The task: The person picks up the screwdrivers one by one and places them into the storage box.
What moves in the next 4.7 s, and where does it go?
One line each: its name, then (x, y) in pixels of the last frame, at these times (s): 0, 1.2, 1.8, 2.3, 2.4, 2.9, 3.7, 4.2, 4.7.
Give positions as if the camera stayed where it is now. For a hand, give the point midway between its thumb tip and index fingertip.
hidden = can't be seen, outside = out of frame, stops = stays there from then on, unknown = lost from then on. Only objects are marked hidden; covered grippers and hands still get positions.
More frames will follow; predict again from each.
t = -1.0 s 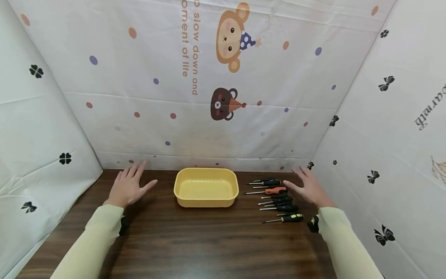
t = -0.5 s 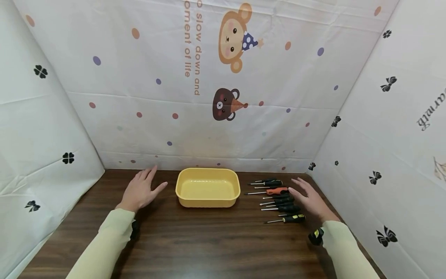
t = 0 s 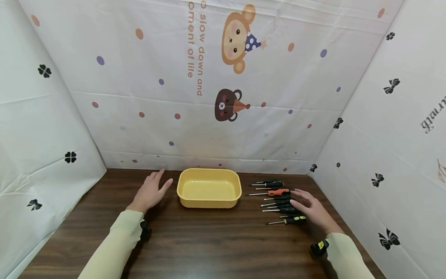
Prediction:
black and yellow screwdriver: (288, 221) (288, 221) (287, 221) (288, 221) (288, 221) (288, 221) (288, 219) (281, 211) (268, 196)
left hand: (167, 175) (179, 179) stops
right hand: (295, 198) (299, 217) (299, 221) (298, 221) (298, 221) (300, 224) (299, 223) (292, 215) (280, 200)

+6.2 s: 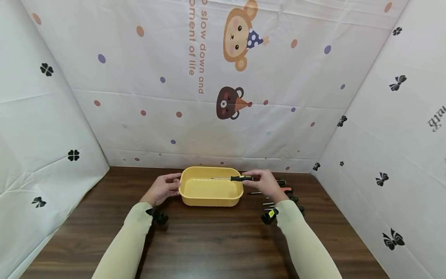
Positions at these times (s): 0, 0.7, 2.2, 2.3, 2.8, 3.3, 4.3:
black and yellow screwdriver: (233, 178) (222, 180) (213, 185) (213, 185) (212, 188) stops
right hand: (244, 180) (232, 182) (221, 185) (222, 186) (222, 190) (222, 192) (228, 186)

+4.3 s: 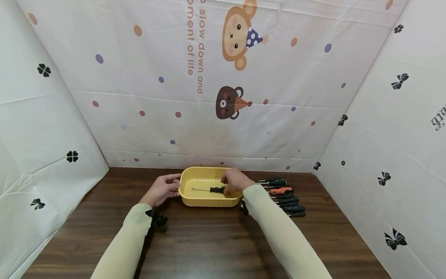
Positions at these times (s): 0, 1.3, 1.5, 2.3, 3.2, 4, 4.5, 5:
right hand: (228, 187) (243, 185) (248, 188) (269, 202) (296, 209) (303, 214) stops

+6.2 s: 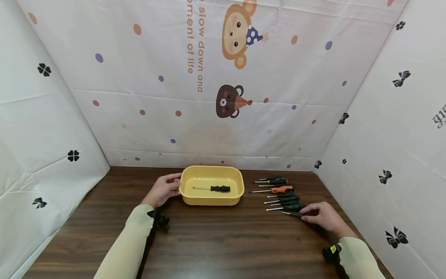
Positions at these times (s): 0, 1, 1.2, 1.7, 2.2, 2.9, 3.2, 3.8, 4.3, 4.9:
small black screwdriver: (293, 214) (285, 205) (281, 200) (264, 193) (248, 189) (229, 185) (224, 186) (218, 188) stops
right hand: (304, 219) (293, 208) (290, 203) (273, 197) (257, 191) (237, 187) (231, 187) (224, 188) (222, 189) (222, 192)

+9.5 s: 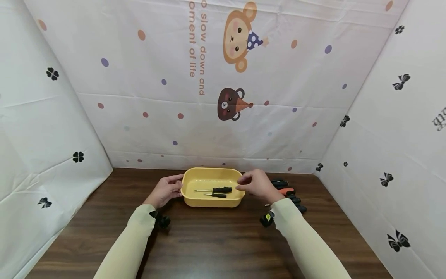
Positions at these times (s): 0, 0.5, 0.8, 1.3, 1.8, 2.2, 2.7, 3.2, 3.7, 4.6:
right hand: (238, 188) (256, 190) (266, 193) (285, 200) (300, 208) (304, 210) (302, 210) (300, 211) stops

